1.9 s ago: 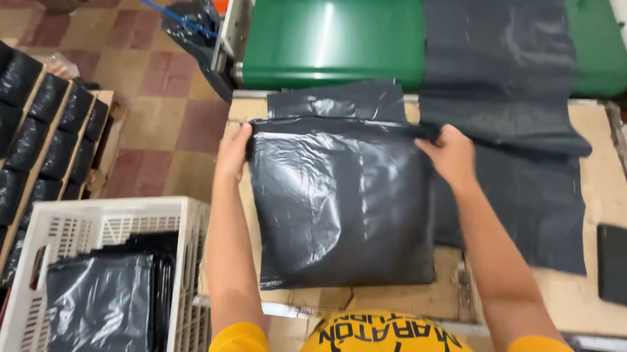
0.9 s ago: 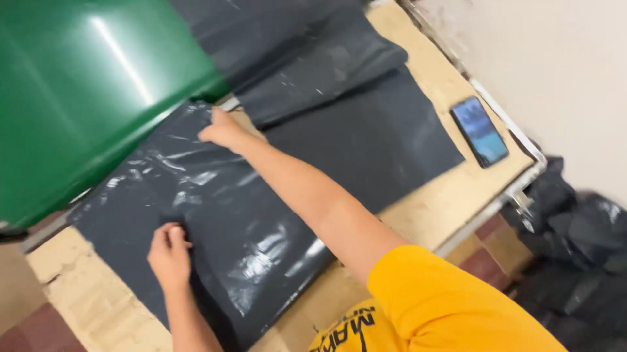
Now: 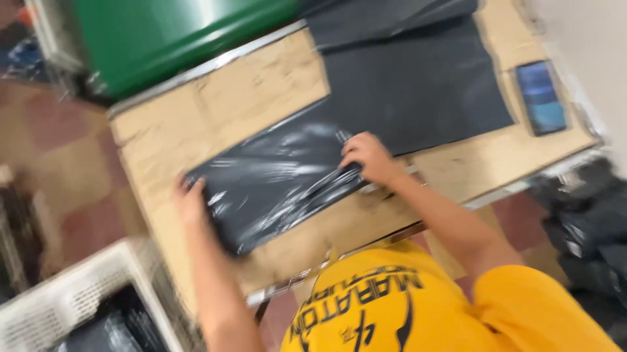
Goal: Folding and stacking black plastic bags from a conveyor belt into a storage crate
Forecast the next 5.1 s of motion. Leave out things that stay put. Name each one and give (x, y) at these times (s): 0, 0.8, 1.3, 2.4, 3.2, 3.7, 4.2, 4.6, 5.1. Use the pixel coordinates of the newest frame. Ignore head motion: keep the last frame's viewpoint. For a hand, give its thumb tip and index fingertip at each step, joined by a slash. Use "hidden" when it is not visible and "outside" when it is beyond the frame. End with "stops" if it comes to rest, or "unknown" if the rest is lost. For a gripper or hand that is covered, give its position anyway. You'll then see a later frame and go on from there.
black plastic bag bundle: (274, 178) (296, 195) (310, 199) (258, 219) stops
black plastic bag bundle: (407, 73) (407, 73) (407, 73) (419, 11) (428, 59) (583, 222) (399, 108) (398, 104) (418, 136)
left hand: (204, 177)/(183, 172) (294, 280)/(286, 279) (270, 208)/(266, 204) (395, 171)/(372, 138) (338, 198)/(340, 176) outside (286, 86)/(289, 105) (317, 97)/(299, 90) (299, 134)/(333, 122)
right hand: (352, 167)/(342, 167) (305, 267)/(288, 248) (360, 209)/(359, 205) (463, 94)/(469, 91) (503, 130)/(499, 109) outside (431, 25)/(444, 24) (405, 32)/outside (475, 95)/(478, 103)

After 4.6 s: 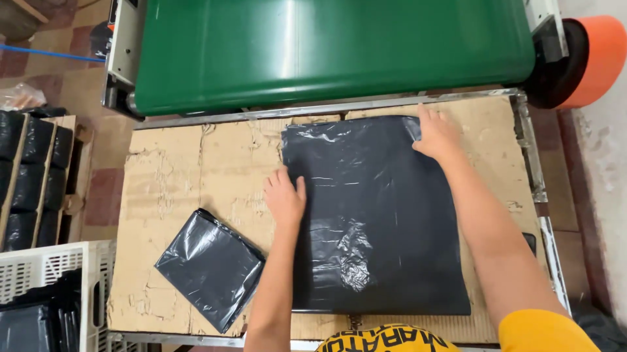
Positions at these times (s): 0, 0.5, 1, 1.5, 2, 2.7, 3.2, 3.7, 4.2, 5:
black plastic bag bundle: (374, 215) (371, 257) (372, 264) (404, 286) (422, 283) (235, 258) (237, 257) (33, 325) (61, 337) (42, 339)
left hand: (302, 180)/(287, 169) (270, 209)/(309, 207) (325, 331)/(316, 310) (386, 281)/(379, 293) (384, 259)/(368, 237) (160, 260)/(153, 255) (182, 252)/(189, 246) outside outside (230, 133)/(239, 134)
right hand: (413, 147)/(420, 107) (442, 244)/(439, 255) (411, 322)/(400, 295) (403, 345)/(404, 330) (442, 339)/(433, 325) (260, 291)/(263, 276) (254, 265)/(266, 236) (32, 326)/(29, 295) (91, 304)/(77, 277) (390, 130)/(372, 129)

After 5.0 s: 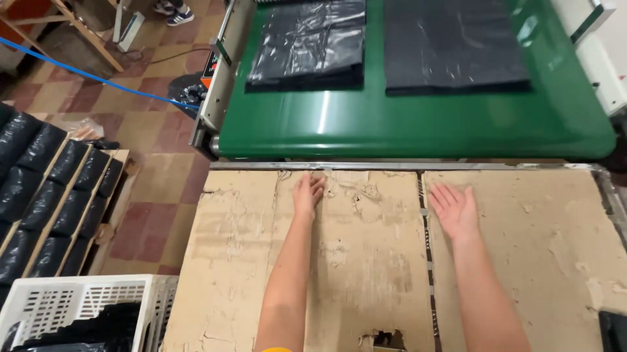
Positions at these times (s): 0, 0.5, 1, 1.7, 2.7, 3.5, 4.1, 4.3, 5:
black plastic bag bundle: (309, 44) (300, 115) (268, 257) (254, 288) (293, 273) (304, 245) (294, 297) (289, 300) (283, 342)
black plastic bag bundle: (453, 44) (469, 130) (473, 235) stops
left hand: (307, 173)/(312, 176) (283, 183)/(279, 189) outside outside (183, 199)/(218, 203) (278, 219)/(290, 225) (232, 256)/(210, 247) (297, 273)/(284, 243) outside
right hand: (470, 185)/(447, 183) (472, 209)/(463, 213) (391, 315)/(358, 319) outside/(344, 334) (364, 205)/(385, 198) (336, 192)/(347, 181) (402, 326)/(369, 309) (293, 271)/(294, 253) outside

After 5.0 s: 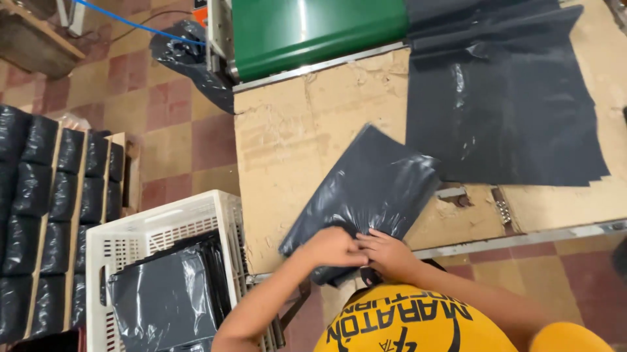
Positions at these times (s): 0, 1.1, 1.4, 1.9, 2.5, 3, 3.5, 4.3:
black plastic bag bundle: (362, 200) (327, 197) stops
black plastic bag bundle: (502, 98) (474, 73) (482, 70) (493, 78) (615, 198) (485, 129) (479, 125) (493, 152)
left hand: (369, 262)/(352, 261) (490, 188)/(484, 161) (492, 194)/(483, 159) (430, 193)/(428, 176) outside (379, 67)/(403, 84) (411, 86)/(401, 83) (407, 115)/(440, 111)
right hand: (364, 263)/(359, 254) (567, 91)/(572, 91) (547, 131)/(555, 123) (613, 121)/(607, 126) outside (569, 48)/(574, 48) (536, 41)/(550, 2) (603, 134)/(603, 133)

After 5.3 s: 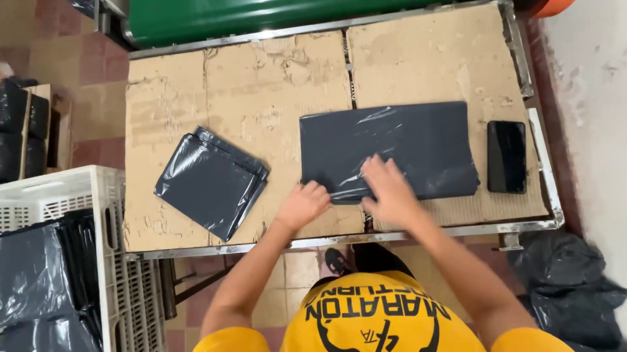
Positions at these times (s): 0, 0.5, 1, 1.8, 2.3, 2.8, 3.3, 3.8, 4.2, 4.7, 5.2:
black plastic bag bundle: (387, 152) (403, 175) (419, 181) (231, 180) (18, 327) (75, 351) hidden hidden hidden (33, 351) (33, 351)
black plastic bag bundle: hidden hidden hidden hidden hidden hidden hidden outside outside (205, 95) (222, 144)
black plastic bag bundle: hidden hidden hidden hidden hidden hidden hidden outside outside (422, 67) (422, 67)
left hand: (330, 205)/(325, 201) (356, 136)/(357, 154) (391, 170)/(383, 162) (208, 150)/(199, 147) outside (10, 342)/outside (165, 140)/(168, 135) (221, 40)/(234, 45) (197, 34)/(214, 44) (219, 181)/(230, 190) (208, 241)/(193, 211)
right hand: (363, 200)/(363, 168) (436, 215)/(435, 208) (454, 197)/(462, 186) (256, 188)/(269, 160) (96, 275)/(59, 254) (80, 329)/(71, 332) (300, 116)/(299, 111) (381, 33)/(368, 37) (378, 15)/(370, 29) (335, 146)/(332, 148) (317, 193)/(328, 182)

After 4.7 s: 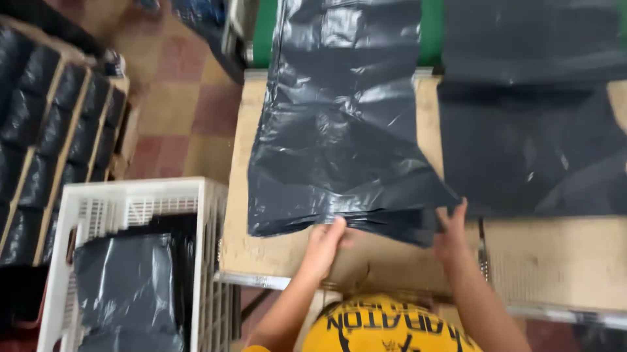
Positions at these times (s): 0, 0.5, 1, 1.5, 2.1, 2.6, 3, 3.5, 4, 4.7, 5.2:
black plastic bag bundle: (343, 127) (341, 178) (340, 216) (342, 225) (356, 160) (351, 148) (345, 187) (345, 199) (347, 209) (324, 219) (329, 227)
black plastic bag bundle: (534, 112) (534, 112) (534, 112) (534, 112) (534, 112) (534, 112) (534, 112) (534, 112) (534, 112) (534, 112) (517, 104)
left hand: (345, 218)/(350, 227) (308, 272)/(295, 238) (259, 304)/(267, 281) (246, 227)/(243, 219) (284, 132)/(273, 129) (331, 132)/(340, 138) (258, 146)/(283, 151) (345, 190)/(326, 160) (302, 254)/(297, 257) (277, 207)/(270, 203) (487, 233)/(492, 199)
right hand: (465, 197)/(445, 194) (423, 239)/(433, 228) (429, 288)/(420, 272) (505, 248)/(489, 238) (402, 90)/(422, 86) (397, 88)/(412, 67) (419, 211)/(409, 189) (336, 190)/(342, 164) (324, 266)/(318, 237) (448, 230)/(450, 223) (617, 135)/outside

